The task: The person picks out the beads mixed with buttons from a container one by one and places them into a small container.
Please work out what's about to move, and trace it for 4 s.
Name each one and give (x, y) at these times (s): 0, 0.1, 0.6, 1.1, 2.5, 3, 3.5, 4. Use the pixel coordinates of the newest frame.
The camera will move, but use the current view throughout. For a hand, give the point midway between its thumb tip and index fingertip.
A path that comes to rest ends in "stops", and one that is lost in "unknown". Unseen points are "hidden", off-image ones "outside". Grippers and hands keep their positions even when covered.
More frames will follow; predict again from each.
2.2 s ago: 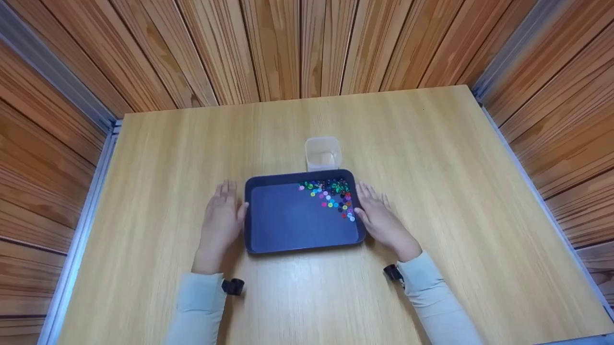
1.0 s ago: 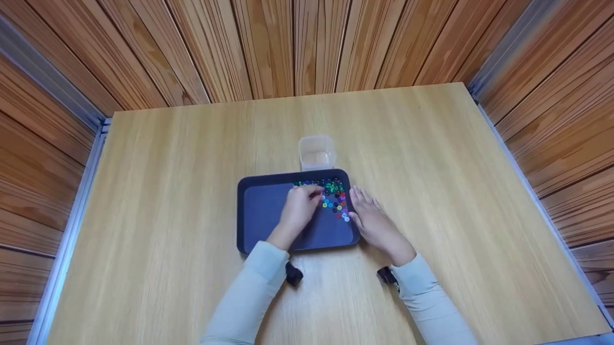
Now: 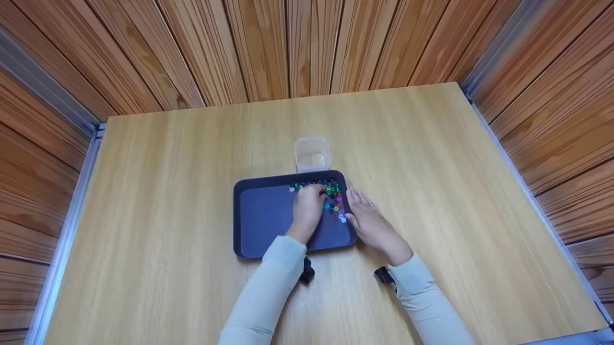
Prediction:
left hand: (331, 193) (331, 192) (313, 164) (317, 155) (334, 187) (336, 190) (336, 189) (322, 171)

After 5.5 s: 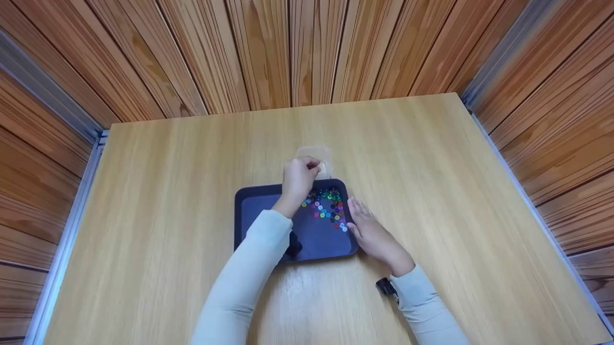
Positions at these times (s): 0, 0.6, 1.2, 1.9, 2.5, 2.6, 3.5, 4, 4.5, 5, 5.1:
small brown bead: hidden hidden hidden hidden (323, 177) (319, 174) (308, 161) (311, 163) (314, 165) stops
left hand: (324, 167) (334, 183) (338, 198) (342, 201) (325, 178) (321, 174) (315, 163) (318, 164) (320, 165) (321, 176) (321, 180)

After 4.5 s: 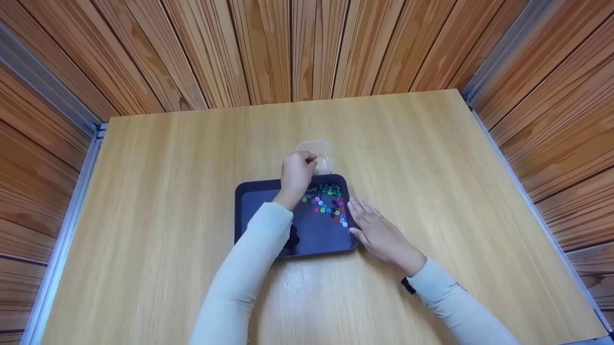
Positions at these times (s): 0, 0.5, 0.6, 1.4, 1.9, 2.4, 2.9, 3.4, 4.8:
small dark bead: hidden hidden hidden hidden hidden (315, 179) (306, 154) hidden (325, 165)
left hand: (321, 160) (322, 171) (322, 175) (319, 191) (320, 193) (317, 178) (312, 156) (317, 160) (327, 185)

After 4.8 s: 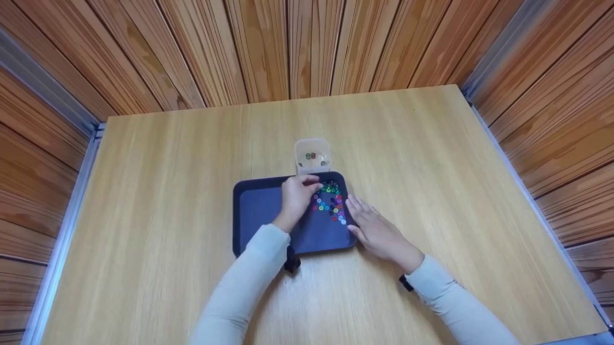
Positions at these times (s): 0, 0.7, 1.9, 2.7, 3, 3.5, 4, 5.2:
left hand: (325, 183) (326, 190) (312, 158) (315, 155) (316, 155) (306, 164) (306, 176) (305, 189)

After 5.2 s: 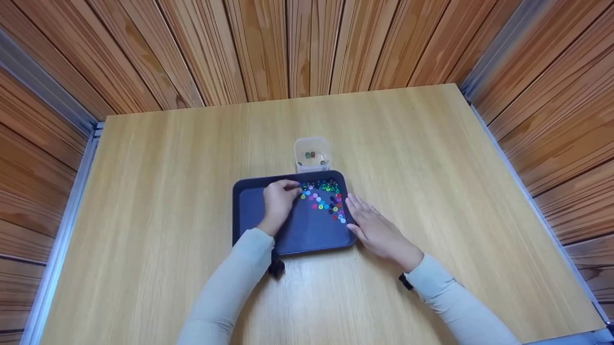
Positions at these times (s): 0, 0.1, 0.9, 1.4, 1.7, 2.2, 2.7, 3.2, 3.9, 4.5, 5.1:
small translucent bead: (300, 186) (299, 183) (298, 148) hidden hidden hidden hidden hidden hidden hidden hidden
small green bead: hidden hidden hidden hidden hidden hidden hidden hidden hidden (292, 181) (289, 151)
left hand: (305, 187) (305, 185) (302, 149) (314, 152) (316, 153) (303, 154) (299, 171) (297, 181) (300, 185) (297, 183) (291, 152)

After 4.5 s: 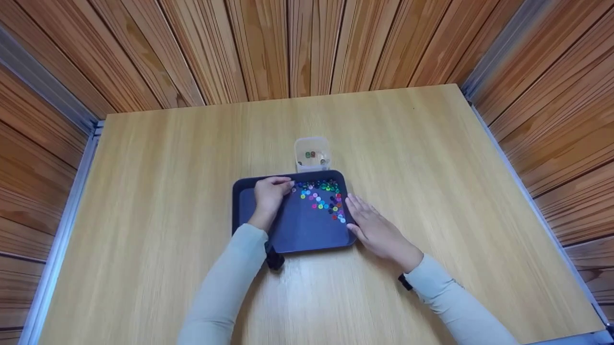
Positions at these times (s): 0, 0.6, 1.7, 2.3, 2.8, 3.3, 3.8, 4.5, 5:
small green bead: (292, 180) (289, 150) hidden hidden hidden hidden hidden hidden hidden
small dark bead: hidden hidden hidden hidden hidden hidden (308, 187) (296, 159) (309, 148)
left hand: (297, 182) (291, 152) (315, 150) (308, 166) (308, 178) (310, 186) (313, 188) (300, 161) (314, 151)

